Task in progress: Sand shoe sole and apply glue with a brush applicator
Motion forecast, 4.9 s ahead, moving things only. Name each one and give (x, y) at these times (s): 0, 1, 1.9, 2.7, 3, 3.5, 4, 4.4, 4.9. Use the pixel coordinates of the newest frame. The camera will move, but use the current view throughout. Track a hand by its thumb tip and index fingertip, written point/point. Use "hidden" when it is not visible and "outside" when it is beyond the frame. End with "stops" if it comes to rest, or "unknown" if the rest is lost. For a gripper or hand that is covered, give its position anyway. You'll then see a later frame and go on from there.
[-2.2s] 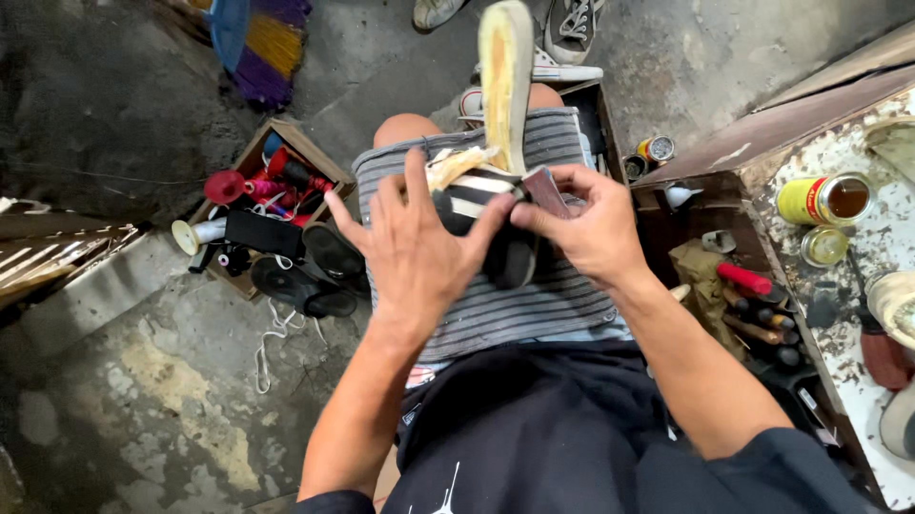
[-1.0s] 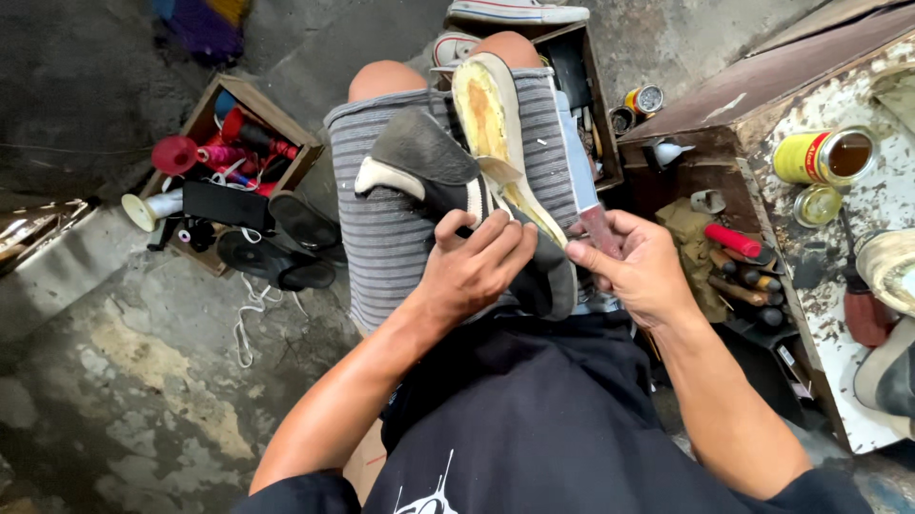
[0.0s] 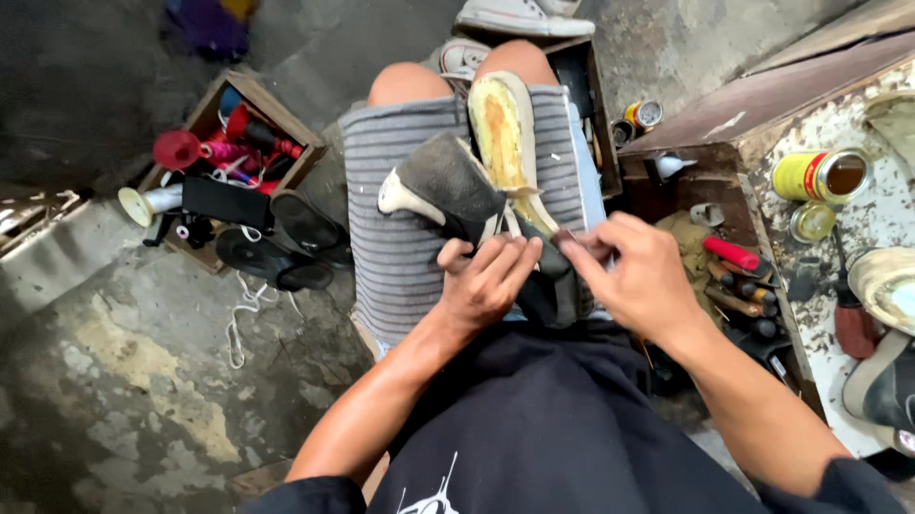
black sneaker with white stripes and loose sole: (486, 193) (511, 209) (516, 207) (490, 194) (485, 191) (512, 196) (493, 211) (477, 226) (470, 220)
maroon sandpaper roll: (579, 246) hidden (724, 277) (530, 201) (528, 207) (567, 207) (576, 227) (536, 216) (510, 231)
tool with pale wooden handle: (668, 272) (669, 273) hidden (721, 266) stops
left hand: (523, 253)/(538, 244) (522, 244)/(547, 244) (525, 246)/(548, 248) (518, 253)/(540, 244) (519, 256)/(539, 247) (486, 240)/(455, 198) (502, 249)/(492, 237) (471, 265)/(465, 255) (481, 290)/(463, 277)
right hand: (564, 248)/(583, 248) (656, 297)/(684, 248) (737, 278)/(736, 274) (525, 204)/(530, 202) (525, 208)/(530, 211) (549, 217)/(555, 144) (540, 235)/(532, 211) (520, 202)/(498, 193) (507, 225)/(505, 230)

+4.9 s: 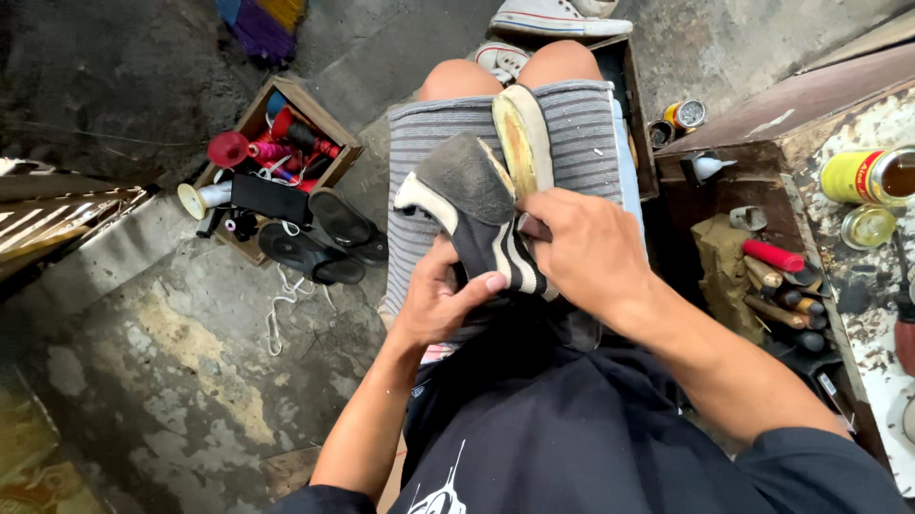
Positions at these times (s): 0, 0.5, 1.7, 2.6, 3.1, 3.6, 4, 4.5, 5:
black sneaker with white stripes and loose sole: (493, 214) (545, 200) (570, 213) (539, 198) (501, 219) (472, 171) (490, 153) (515, 138) (538, 121)
maroon sandpaper roll: (535, 227) (601, 181) (633, 211) (604, 243) (613, 222) (653, 185) hidden hidden hidden
left hand: (503, 284)/(486, 271) (587, 282)/(553, 233) (518, 219)/(510, 209) (554, 199)/(513, 182) (487, 203)/(468, 172) (477, 162)/(441, 127) (509, 168)/(473, 152) (526, 143)/(485, 97) (498, 131)/(586, 56)
right hand: (532, 221)/(529, 225) (579, 209)/(545, 183) (575, 221)/(577, 199) (553, 251)/(568, 197) (555, 227)/(566, 192) (648, 202)/(659, 178) (652, 112)/(655, 106) (623, 133)/(657, 50) (619, 165)/(688, 19)

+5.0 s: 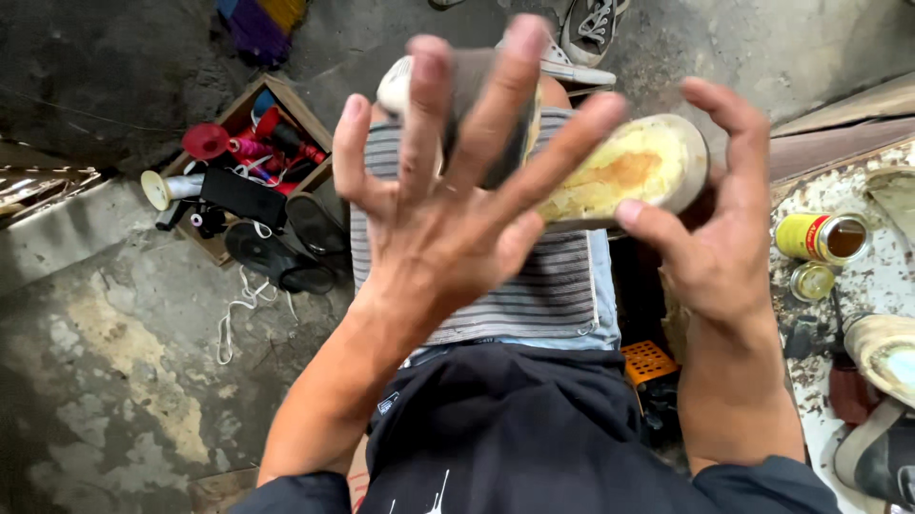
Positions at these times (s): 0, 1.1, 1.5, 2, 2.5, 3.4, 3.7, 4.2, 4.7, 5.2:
black sneaker with white stripes and loose sole: (550, 157) (503, 258) (473, 246) (509, 234) (536, 231) (559, 229) (566, 235) (577, 239) (586, 248) (589, 252)
grey striped cloth: (536, 286) (536, 286) (531, 194) (581, 224) (438, 185) stops
left hand: (508, 161)/(612, 106) (534, 194)/(451, 142) (478, 198)/(404, 130) (529, 191)/(473, 107) (590, 186)/(533, 108) (579, 168)/(573, 111) (587, 185)/(594, 148) (603, 228)/(606, 151) stops
right hand: (623, 206)/(693, 87) (548, 336)/(563, 297) (551, 233)/(572, 226) (658, 215)/(675, 210) (561, 243)/(574, 211) (597, 220)/(596, 226) (603, 233)/(602, 232) (603, 233)/(610, 228) (811, 346)/(817, 330) (809, 344)/(823, 338)

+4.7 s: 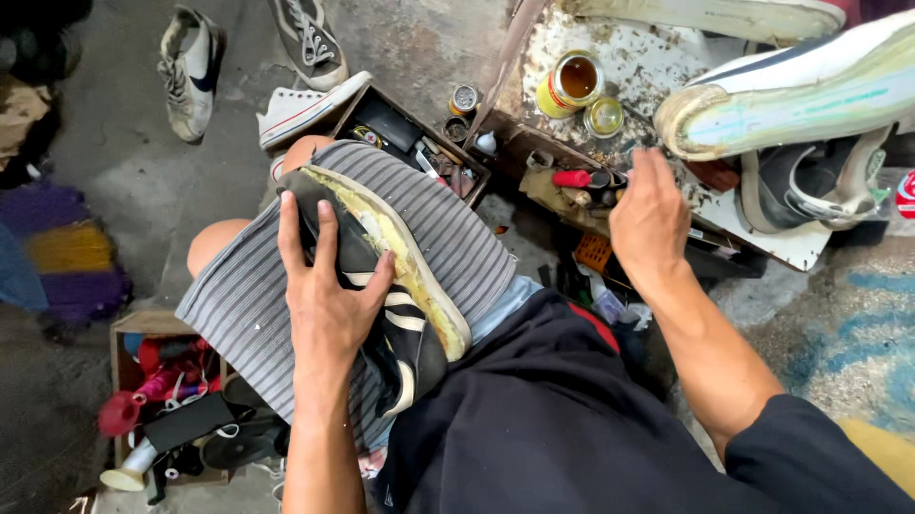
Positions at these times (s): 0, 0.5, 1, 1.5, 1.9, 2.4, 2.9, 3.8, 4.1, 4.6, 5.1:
small black glue brush: (634, 167) (636, 170) (633, 58) (594, 68) (587, 77) (615, 61) (608, 93) (350, 189) (330, 190) (359, 200) (306, 170)
left hand: (390, 254)/(325, 204) (392, 252)/(327, 202) (389, 248)/(333, 204) (390, 243)/(336, 198) (391, 244)/(339, 200) (391, 245)/(338, 201) (389, 239)/(337, 196) (393, 242)/(345, 212) stops
right hand: (636, 173)/(633, 153) (634, 172)/(639, 159) (633, 62)/(636, 39) (592, 67)/(594, 56) (581, 79)/(582, 69) (624, 50)/(633, 42) (615, 77)/(625, 64) (387, 168)/(355, 193) (362, 172)/(334, 190) (398, 173)/(362, 200) (340, 151)/(313, 174)

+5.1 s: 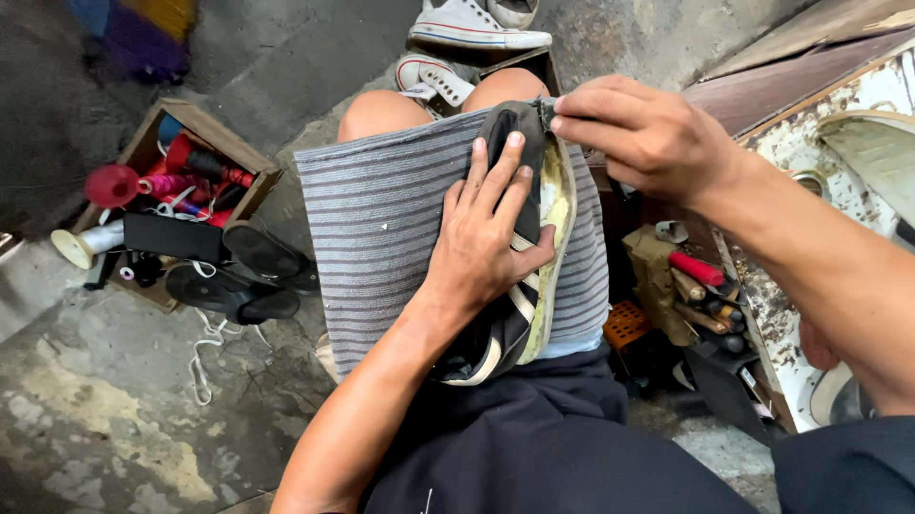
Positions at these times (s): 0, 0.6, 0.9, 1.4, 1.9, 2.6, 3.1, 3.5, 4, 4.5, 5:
small black glue brush: (549, 111) (565, 146) (563, 168) (591, 157) (576, 144) (581, 178) (575, 135) (555, 141) (566, 221) (558, 125) (553, 147)
right hand: (605, 121)/(558, 121) (600, 144)/(567, 153) (608, 160)/(569, 172) (579, 170)/(570, 155) (566, 150)/(569, 146) (567, 192)/(576, 180) (576, 141)/(564, 129) (607, 146)/(554, 142) (615, 228)/(584, 233) (584, 130)/(566, 133) (613, 154)/(568, 156)

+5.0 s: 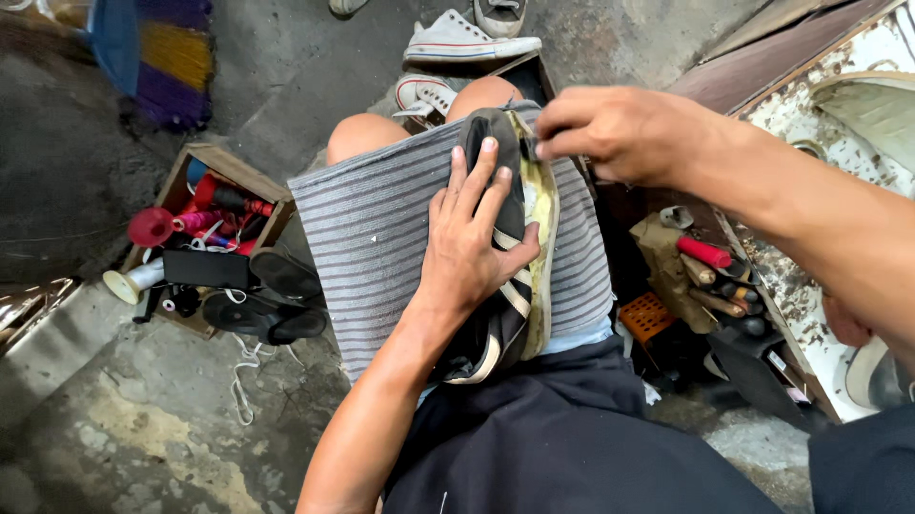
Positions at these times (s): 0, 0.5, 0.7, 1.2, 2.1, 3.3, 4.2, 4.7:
black sneaker with white stripes and loose sole: (512, 246) (512, 249) (513, 249) (513, 246) (545, 234) (540, 221) (531, 223) (531, 224)
small black glue brush: (530, 146) (548, 181) (552, 222) (573, 175) (816, 158) (813, 205) (591, 153) (584, 202)
left hand: (530, 228)/(508, 177) (531, 224)/(509, 177) (531, 223)/(509, 177) (530, 215)/(511, 170) (541, 194)/(549, 145) (546, 193)/(540, 151) (537, 188)/(537, 146) (536, 189)/(536, 148)
right hand: (591, 146)/(545, 153) (582, 178)/(557, 188) (593, 233)/(567, 237) (561, 181)/(560, 171) (815, 162)/(830, 147) (838, 196)/(849, 187) (574, 161)/(580, 158) (570, 222)/(566, 208)

